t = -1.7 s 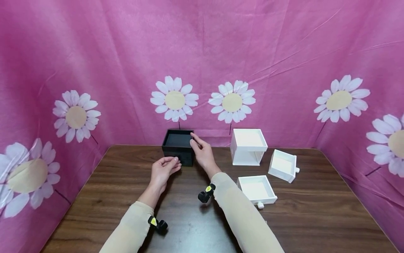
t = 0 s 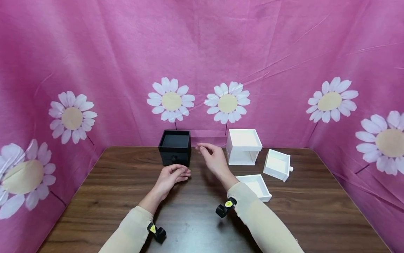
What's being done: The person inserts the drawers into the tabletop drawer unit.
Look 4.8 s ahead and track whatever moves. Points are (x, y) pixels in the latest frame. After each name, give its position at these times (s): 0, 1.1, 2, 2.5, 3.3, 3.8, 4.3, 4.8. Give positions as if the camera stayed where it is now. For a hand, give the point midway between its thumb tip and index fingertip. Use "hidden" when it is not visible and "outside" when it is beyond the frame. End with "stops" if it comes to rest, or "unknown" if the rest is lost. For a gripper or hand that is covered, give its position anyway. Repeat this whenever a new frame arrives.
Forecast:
left hand: (190, 170) (202, 168) (210, 163) (214, 160) (221, 153) (225, 149) (227, 143) (230, 140)
right hand: (202, 147) (223, 152) (241, 158) (251, 163) (267, 174) (276, 183) (280, 193) (275, 203)

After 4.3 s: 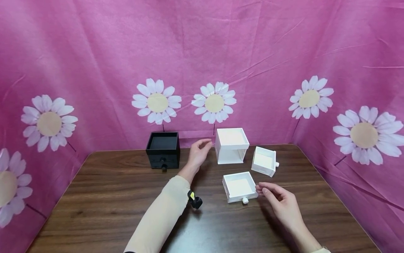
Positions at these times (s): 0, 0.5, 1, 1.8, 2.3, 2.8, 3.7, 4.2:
white drawer with knob: (240, 187) (240, 187) (240, 187) (240, 187) (241, 187) (241, 186) (241, 181) (240, 175)
left hand: (215, 142) (219, 140) (223, 136) stops
right hand: (267, 188) (263, 199) (260, 204) (253, 204) (250, 202) (248, 203) (249, 196) (248, 190)

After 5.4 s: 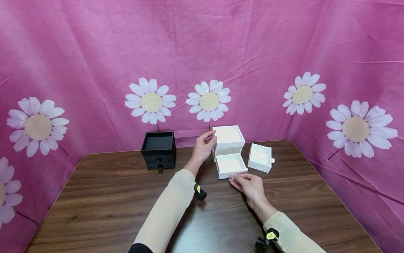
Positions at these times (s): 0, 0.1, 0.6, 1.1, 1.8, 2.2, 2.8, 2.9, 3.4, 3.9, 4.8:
white drawer with knob: (231, 166) (231, 165) (231, 164) (230, 163) (230, 160) (230, 158) (229, 157) stops
right hand: (238, 178) (238, 178) (238, 176) (237, 175) (236, 171) (235, 169) (234, 166) (234, 165) (233, 162) (232, 159) (235, 161)

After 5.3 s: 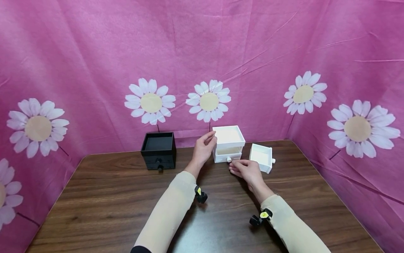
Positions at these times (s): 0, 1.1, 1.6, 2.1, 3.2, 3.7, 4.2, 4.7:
right hand: (237, 163) (250, 164) (257, 165) (264, 167) (276, 165) (282, 164) stops

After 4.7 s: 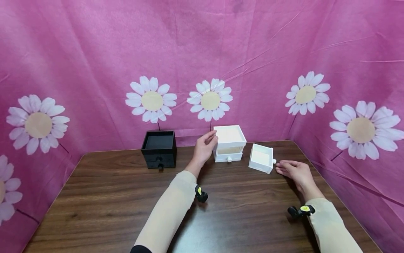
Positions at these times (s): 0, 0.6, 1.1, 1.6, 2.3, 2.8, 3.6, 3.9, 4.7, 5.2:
white drawer with knob: (261, 158) (261, 159) (261, 159) (261, 160) (261, 161) (262, 162) (263, 164) (259, 165) (249, 165) (243, 163)
right hand: (286, 163) (281, 161) (279, 163) (278, 166) (279, 167) (281, 169) (279, 173) (276, 174) (265, 174) (258, 173)

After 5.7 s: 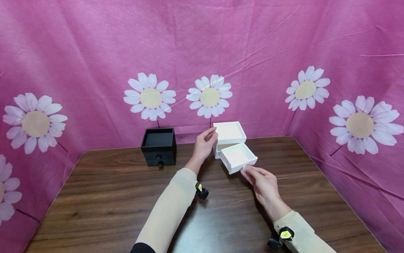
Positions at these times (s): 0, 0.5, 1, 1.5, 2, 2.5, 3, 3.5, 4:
white drawer with knob: (239, 158) (235, 157) (235, 156) (233, 154) (234, 154) (233, 151) (232, 150) stops
right hand: (251, 168) (247, 167) (245, 166) (243, 164) (243, 164) (241, 161) (239, 158) (238, 155) (236, 151)

